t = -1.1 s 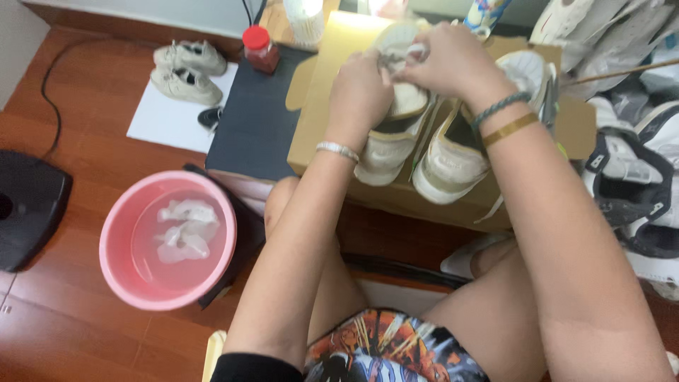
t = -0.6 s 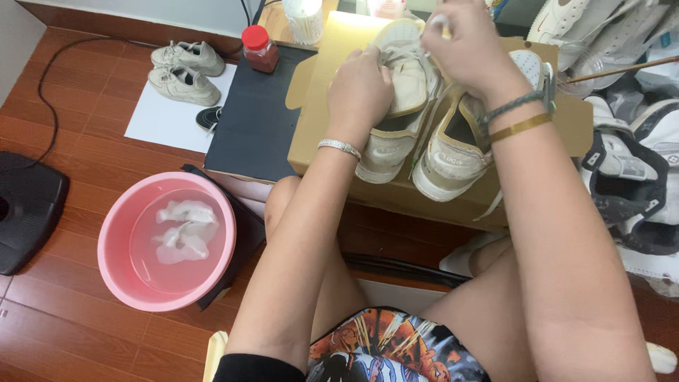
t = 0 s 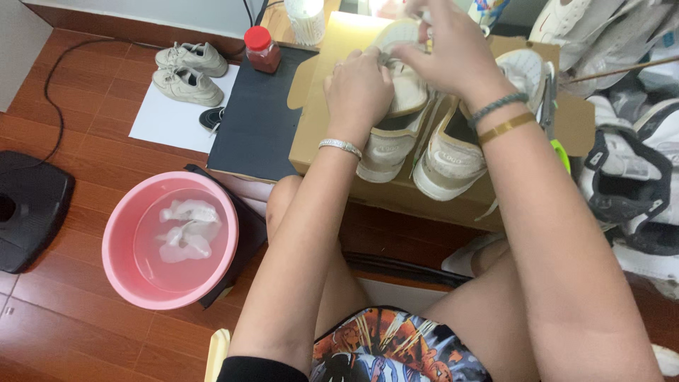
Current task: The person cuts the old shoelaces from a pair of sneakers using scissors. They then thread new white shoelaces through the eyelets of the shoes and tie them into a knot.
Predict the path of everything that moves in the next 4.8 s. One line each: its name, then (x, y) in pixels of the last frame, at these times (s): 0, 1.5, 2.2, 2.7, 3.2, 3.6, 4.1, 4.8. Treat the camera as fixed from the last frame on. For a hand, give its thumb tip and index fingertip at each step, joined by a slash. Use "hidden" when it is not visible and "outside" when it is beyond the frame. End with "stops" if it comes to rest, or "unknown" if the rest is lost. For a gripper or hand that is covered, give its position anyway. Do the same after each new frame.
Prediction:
white shoelace: (401, 55) (397, 59) (391, 63) (397, 63) (440, 51) (423, 52) (428, 53) (422, 52)
left hand: (381, 68)/(377, 61) (382, 65)/(377, 62) (380, 67)/(375, 61) (380, 65)/(376, 61) (382, 71)/(382, 58) (413, 70)/(401, 54) (419, 68)/(387, 69) (406, 58)/(395, 71)
right hand: (399, 45)/(414, 8) (392, 72)/(400, 49) (398, 71)/(414, 77) (405, 73)/(423, 79) outside/(459, 16) (419, 52)/(435, 12) (439, 82)/(429, 32) (433, 79)/(431, 20)

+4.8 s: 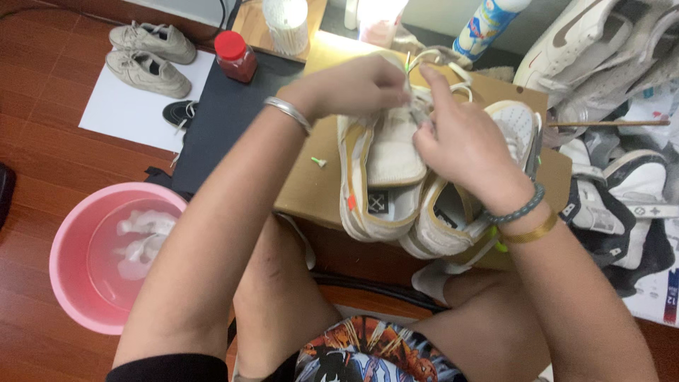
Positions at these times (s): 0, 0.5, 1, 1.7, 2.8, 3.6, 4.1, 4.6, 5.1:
white shoelace: (418, 93) (413, 95) (379, 99) (400, 97) (381, 90) (408, 103) (414, 103) (413, 100) (408, 100)
left hand: (401, 95)/(387, 103) (398, 103)/(385, 97) (319, 49)/(319, 66) (363, 91)/(374, 79) (307, 81)/(326, 72) (398, 106)/(397, 94) (393, 109)/(396, 105) (399, 106)/(402, 99) (390, 107)/(394, 91)
right hand: (427, 128)/(430, 63) (425, 127)/(421, 66) (428, 128)/(425, 69) (427, 129)/(428, 69) (426, 123)/(421, 96) (419, 117)/(426, 116) (419, 114)/(424, 113) (414, 112)/(417, 121) (415, 106)/(423, 121)

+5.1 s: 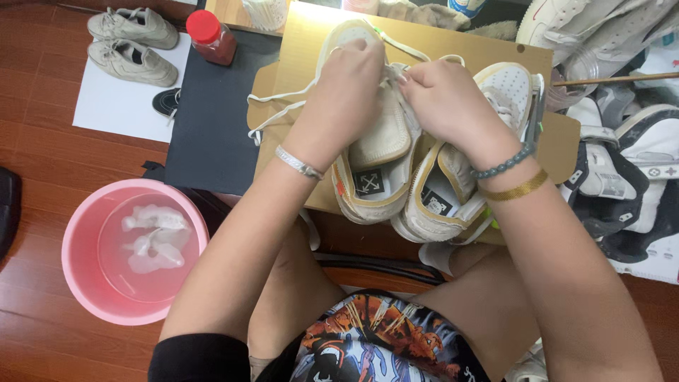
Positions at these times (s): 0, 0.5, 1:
left hand: (373, 82)/(376, 63) (369, 89)/(374, 78) (374, 92)/(380, 81)
right hand: (400, 79)/(411, 94) (391, 74)/(408, 77) (392, 83)/(404, 73)

